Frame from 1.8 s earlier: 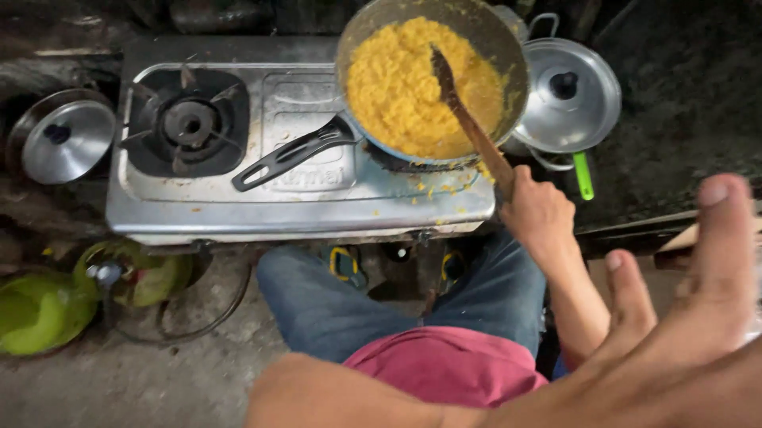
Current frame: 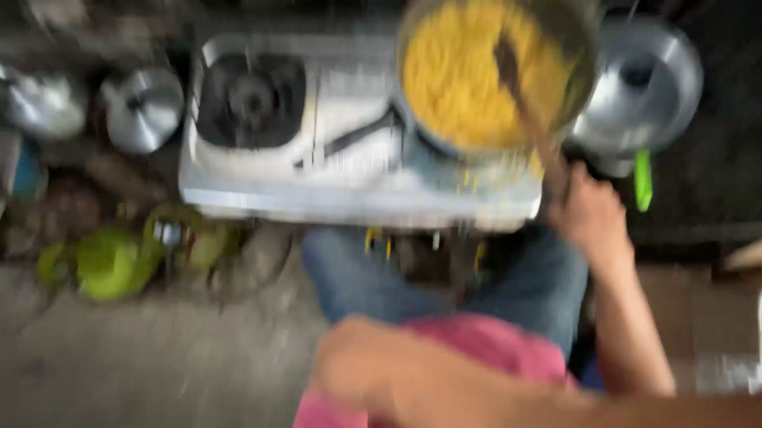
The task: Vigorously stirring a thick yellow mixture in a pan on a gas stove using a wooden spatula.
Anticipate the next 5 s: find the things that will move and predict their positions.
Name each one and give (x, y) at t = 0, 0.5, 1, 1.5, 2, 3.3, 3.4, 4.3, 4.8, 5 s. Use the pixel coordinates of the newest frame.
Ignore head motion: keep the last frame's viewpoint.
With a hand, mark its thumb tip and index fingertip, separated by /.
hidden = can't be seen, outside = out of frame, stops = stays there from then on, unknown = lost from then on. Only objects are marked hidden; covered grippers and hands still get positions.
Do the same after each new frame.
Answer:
wooden spatula: (533, 124) (528, 126) (530, 127) (599, 80) (534, 119) (588, 105) (589, 108) (515, 133) (503, 135) (503, 132)
right hand: (557, 205)/(573, 184) (553, 207)/(566, 181) (556, 206)/(568, 182) (647, 160)/(653, 135) (580, 178)/(573, 160) (652, 156)/(651, 150) (647, 164)/(646, 162) (551, 188)/(545, 170) (536, 190)/(528, 173) (535, 191)/(528, 178)

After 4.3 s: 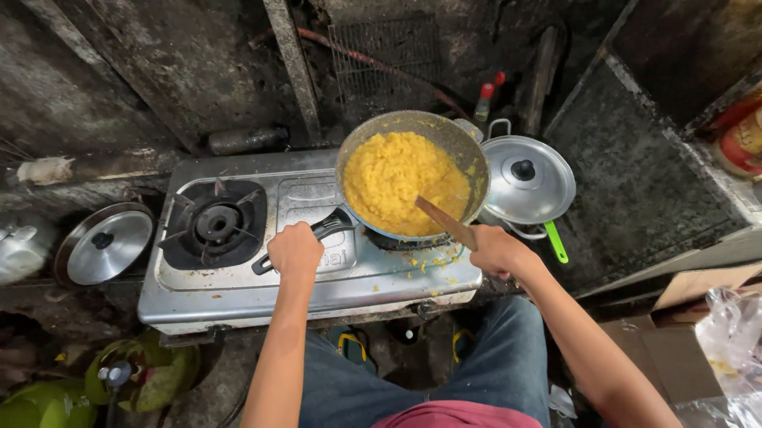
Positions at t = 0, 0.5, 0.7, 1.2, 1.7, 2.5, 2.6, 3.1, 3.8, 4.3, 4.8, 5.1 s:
wooden spatula: (443, 219) (434, 222) (434, 219) (436, 221) (431, 216) (434, 206) (437, 206) (459, 206) (493, 189) (460, 202) (457, 214) (467, 201)
right hand: (481, 257)/(475, 244) (470, 260)/(463, 248) (470, 261)/(463, 252) (466, 265)/(464, 261) (456, 264)/(457, 259) (462, 262)/(452, 264) (463, 261)/(454, 264) (484, 273)/(496, 257) (543, 245)/(541, 236) (491, 249)/(491, 234) (493, 269)/(491, 255) (527, 251)/(521, 240)

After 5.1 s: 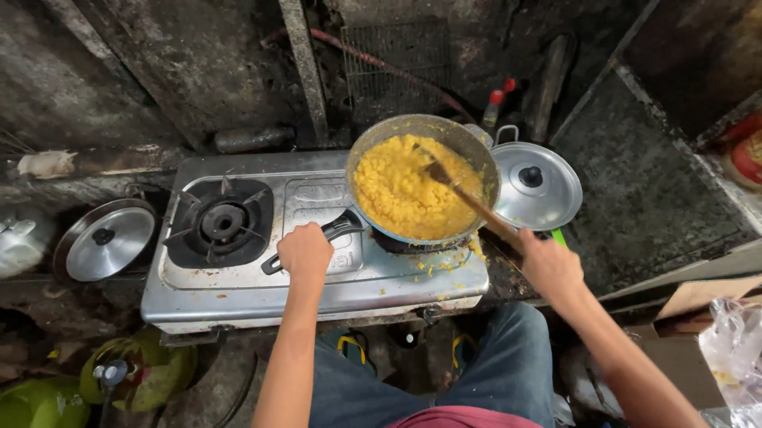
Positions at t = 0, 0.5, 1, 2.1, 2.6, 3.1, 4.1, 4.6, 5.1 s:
wooden spatula: (475, 204) (468, 200) (453, 213) (460, 234) (435, 224) (440, 199) (460, 238) (428, 232) (433, 219)
right hand: (534, 255)/(528, 244) (502, 244)/(501, 233) (494, 261)/(491, 248) (507, 279)/(494, 269) (448, 278)/(450, 269) (462, 277)/(461, 268) (511, 280)/(508, 279) (445, 287)/(447, 277) (454, 280)/(450, 276)

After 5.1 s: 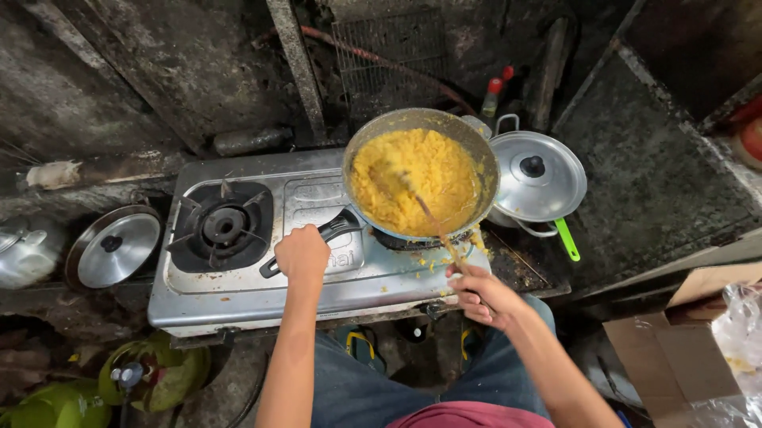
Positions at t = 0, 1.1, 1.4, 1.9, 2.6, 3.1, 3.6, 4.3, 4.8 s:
wooden spatula: (430, 218) (502, 197) (459, 212) (449, 220) (469, 221) (452, 226) (461, 208) (499, 228) (437, 233)
right hand: (453, 278)/(449, 274) (544, 244)/(541, 233) (494, 260)/(488, 247) (513, 275)/(506, 260) (510, 272)/(507, 263) (473, 277)/(474, 263) (524, 269)/(518, 254) (567, 269)/(550, 262) (464, 279)/(459, 265)

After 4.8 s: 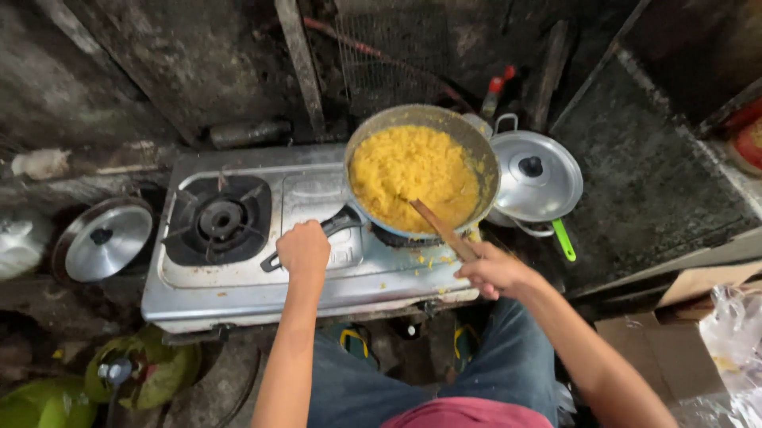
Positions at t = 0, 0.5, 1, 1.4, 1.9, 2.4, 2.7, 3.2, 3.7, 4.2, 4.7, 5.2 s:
wooden spatula: (437, 226) (453, 209) (503, 208) (481, 198) (460, 223) (515, 199) (477, 185) (456, 220) (491, 203) (450, 217) (506, 168) (517, 211)
right hand: (462, 272)/(458, 258) (476, 263)/(466, 263) (557, 256)/(560, 236) (525, 246)/(523, 236) (493, 272)/(485, 261) (572, 257)/(572, 240) (514, 237)/(514, 232) (505, 263)/(498, 255) (548, 244)/(544, 237) (502, 256)/(498, 248) (571, 200)/(572, 190) (593, 242)/(582, 235)

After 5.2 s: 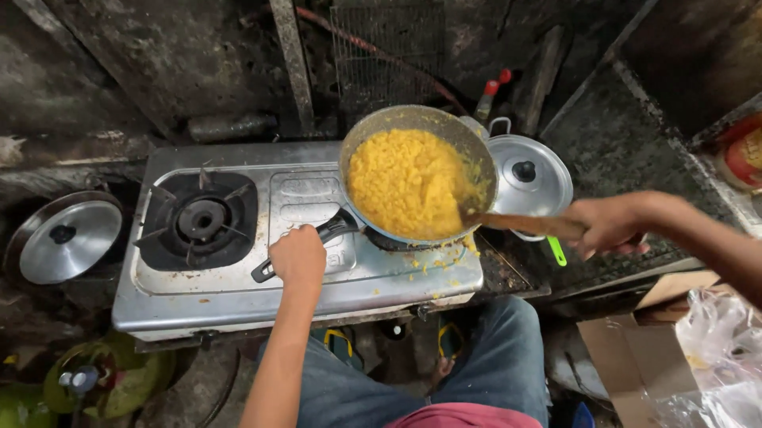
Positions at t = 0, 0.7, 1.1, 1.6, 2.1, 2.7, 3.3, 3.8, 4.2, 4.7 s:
wooden spatula: (514, 222) (435, 228) (435, 223) (504, 190) (454, 222) (500, 195) (476, 241) (440, 237) (438, 219) (483, 195)
right hand: (591, 255)/(578, 247) (458, 287)/(459, 279) (456, 282)/(453, 275) (545, 257)/(545, 233) (492, 269)/(486, 258) (556, 250)/(550, 233) (525, 286)/(521, 284) (459, 288)/(455, 279) (465, 287)/(446, 274) (527, 267)/(530, 253)

